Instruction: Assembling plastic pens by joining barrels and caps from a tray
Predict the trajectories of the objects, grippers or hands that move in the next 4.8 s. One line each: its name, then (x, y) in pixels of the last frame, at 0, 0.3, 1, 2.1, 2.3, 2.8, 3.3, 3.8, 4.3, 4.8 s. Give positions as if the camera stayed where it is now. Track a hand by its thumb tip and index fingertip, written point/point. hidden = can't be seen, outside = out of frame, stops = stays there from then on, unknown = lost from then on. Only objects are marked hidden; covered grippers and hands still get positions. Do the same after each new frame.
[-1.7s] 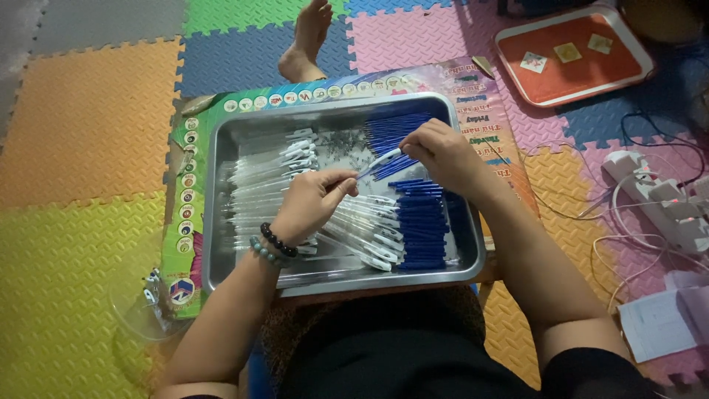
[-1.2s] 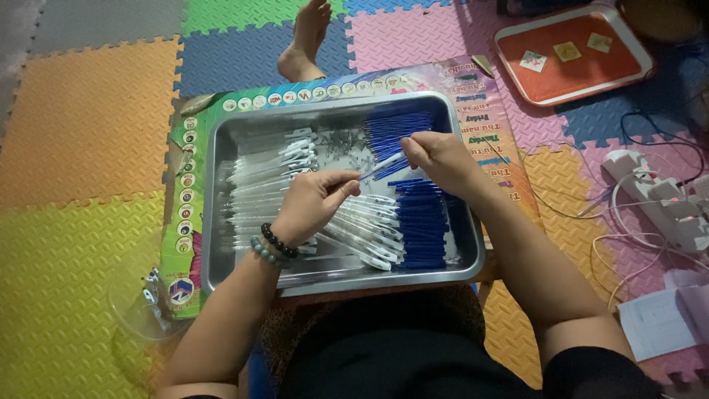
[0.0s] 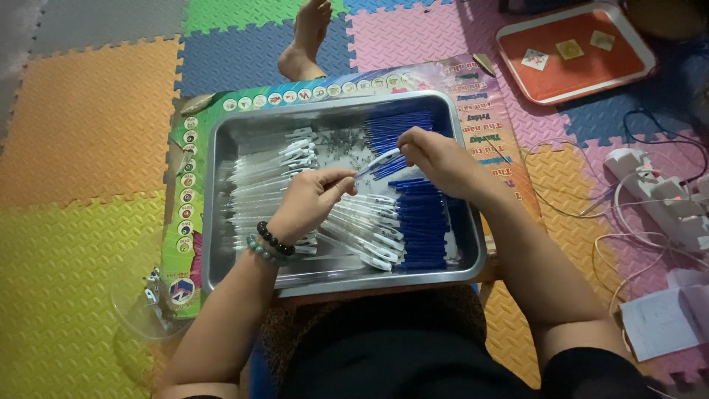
clear pen with white clip: (373, 165) (376, 167) (332, 151) hidden hidden hidden hidden hidden hidden hidden
clear pen barrel with white clip: hidden hidden hidden hidden hidden (372, 168) (369, 165) (358, 155) (359, 161) (368, 172)
left hand: (350, 182)/(359, 177) (352, 184)/(361, 177) (300, 173)/(310, 162) (313, 195)/(337, 187) (354, 199)/(371, 192) (368, 172)/(373, 166) (365, 172)/(368, 162) (354, 164)/(356, 155) (354, 172)/(356, 162) (362, 180)/(364, 172)
right hand: (409, 145)/(400, 150) (408, 143)/(403, 152) (405, 140)/(403, 143) (386, 161)/(380, 155) (391, 161)/(386, 153) (402, 142)/(404, 128) (387, 154)/(378, 149) (405, 162)/(410, 158) (401, 140)/(395, 135) (405, 131)/(394, 132)

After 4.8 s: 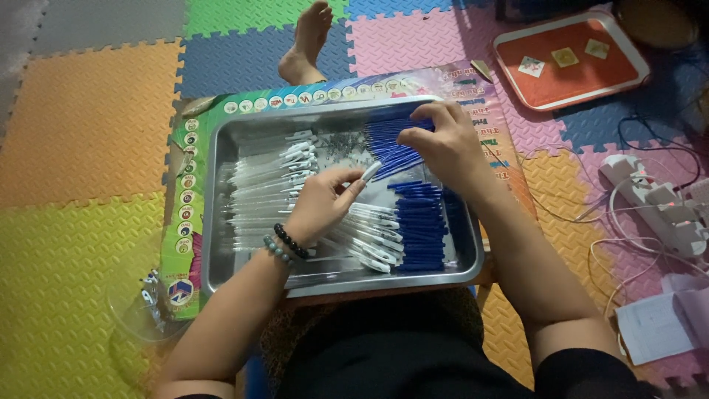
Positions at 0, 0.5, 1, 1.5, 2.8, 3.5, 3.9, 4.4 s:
right hand: (406, 133)/(395, 134) (403, 165)/(403, 163) (405, 162)/(403, 156) (408, 147)/(403, 143) (399, 152)/(397, 148) (406, 145)/(400, 144) (408, 142)/(404, 152) (405, 138)/(410, 163)

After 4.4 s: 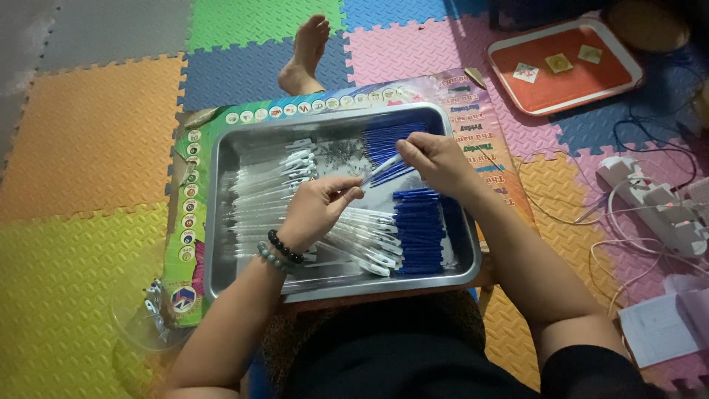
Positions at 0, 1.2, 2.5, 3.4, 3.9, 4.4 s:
left hand: (355, 190)/(364, 181) (117, 304)/(107, 295) (366, 220)/(369, 222) (359, 181)/(365, 164) (355, 177)/(360, 163) (353, 178)/(357, 164)
right hand: (401, 140)/(407, 165) (372, 186)/(377, 181) (401, 147)/(393, 139) (387, 153)/(382, 147) (404, 159)/(408, 161) (405, 138)/(399, 136)

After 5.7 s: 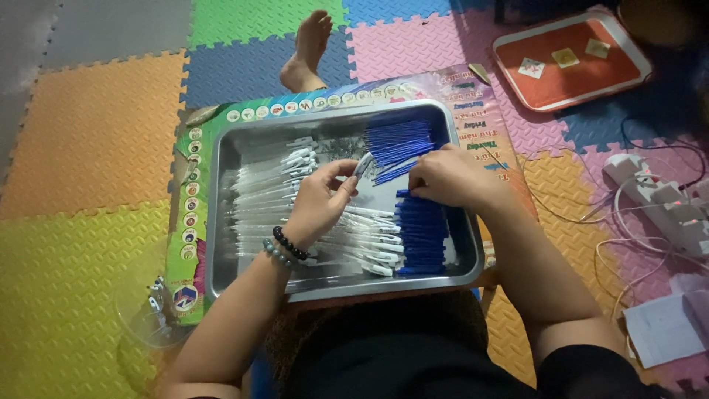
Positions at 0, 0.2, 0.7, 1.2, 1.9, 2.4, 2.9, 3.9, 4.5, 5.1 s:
clear pen barrel with white clip: (361, 167) (364, 171) (371, 175) (369, 174) (367, 174) (368, 175) (373, 178) (372, 177) (374, 164) (373, 165)
left hand: (355, 177)/(360, 163) (356, 184)/(361, 169) (363, 187)/(369, 171) (361, 186)/(367, 170) (360, 185)/(364, 169) (361, 185)/(364, 169) (361, 188)/(370, 176) (362, 186)/(368, 175) (349, 186)/(354, 177) (347, 186)/(356, 179)
right hand: (418, 193)/(421, 190) (418, 198)/(420, 194) (393, 157)/(385, 150) (393, 154)/(383, 149) (391, 160)/(379, 155) (395, 153)/(388, 148) (390, 170)/(385, 161) (392, 168)/(391, 165) (405, 151)/(399, 154) (402, 152)/(397, 152)

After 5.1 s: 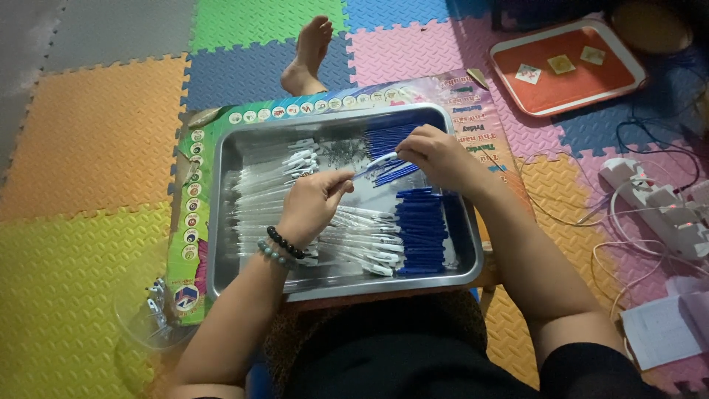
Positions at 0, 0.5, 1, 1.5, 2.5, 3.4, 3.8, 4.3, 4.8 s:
clear pen barrel with white clip: (373, 165) (375, 166) (187, 167) hidden hidden hidden hidden hidden hidden
clear pen barrel with white clip: hidden hidden hidden hidden hidden (367, 168) (365, 170) (351, 165) (353, 161)
left hand: (347, 185)/(356, 179) (346, 185)/(358, 178) (169, 201)/(166, 183) (145, 327)/(146, 325) (345, 198)/(350, 205) (351, 190)/(359, 179) (350, 193)/(361, 175) (346, 186)/(357, 168) (340, 187)/(352, 170)
right hand: (402, 152)/(396, 152) (403, 156)/(399, 153) (395, 161)/(390, 158) (345, 195)/(351, 195) (363, 188)/(358, 185) (385, 140)/(385, 132) (394, 149)/(388, 142) (403, 169)/(407, 161) (410, 131)/(404, 126)

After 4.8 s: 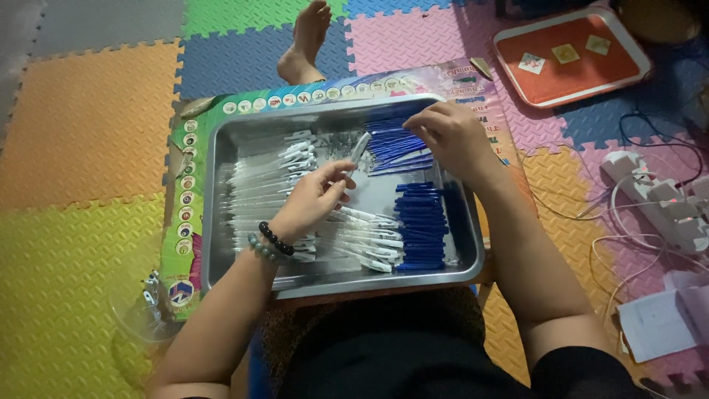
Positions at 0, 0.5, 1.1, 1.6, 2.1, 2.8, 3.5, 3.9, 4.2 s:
clear pen barrel with white clip: (354, 158) (368, 174) (357, 163) (363, 165) (367, 169) stops
right hand: (412, 128)/(406, 122) (409, 126)/(398, 127) (418, 187)/(421, 183) (406, 136)/(402, 127) (402, 138)/(399, 125) (407, 134)/(402, 120) (413, 133)/(407, 118) (411, 134)/(407, 122) (412, 135)/(408, 124)

